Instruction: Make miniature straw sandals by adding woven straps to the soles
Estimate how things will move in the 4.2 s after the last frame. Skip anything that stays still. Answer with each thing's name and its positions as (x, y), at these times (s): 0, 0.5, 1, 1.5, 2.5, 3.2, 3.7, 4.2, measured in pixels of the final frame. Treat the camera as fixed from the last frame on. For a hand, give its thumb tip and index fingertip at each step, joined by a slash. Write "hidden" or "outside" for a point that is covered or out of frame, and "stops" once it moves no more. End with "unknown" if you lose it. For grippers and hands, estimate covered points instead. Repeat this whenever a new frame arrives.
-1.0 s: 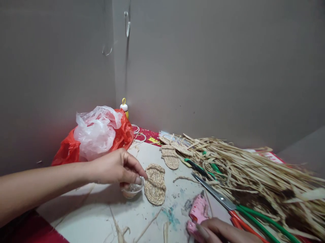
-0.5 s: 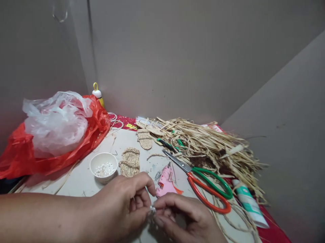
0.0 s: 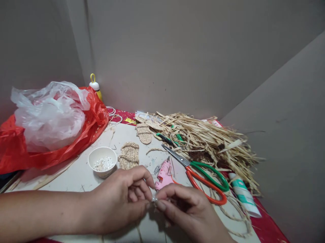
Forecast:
small white pearl bead: (154, 200) (152, 203) (166, 183) (140, 142) (130, 146) hidden hidden hidden
pink hot glue gun: (165, 177) (165, 177) (165, 177) (165, 177) (165, 177) (165, 177) (171, 183) (195, 178)
left hand: (148, 208)/(153, 196) (145, 205)/(151, 199) (124, 133)/(127, 132) (128, 148)/(129, 146) (132, 147)/(130, 150) (134, 146)/(130, 150) (134, 145)/(129, 151) (135, 143)/(131, 147)
right hand: (155, 202)/(155, 207) (151, 208)/(154, 211) (165, 183)/(165, 189) (141, 142)/(140, 146) (134, 148)/(131, 149) (168, 169)/(167, 159) (180, 194)/(178, 183) (180, 184)/(174, 161)

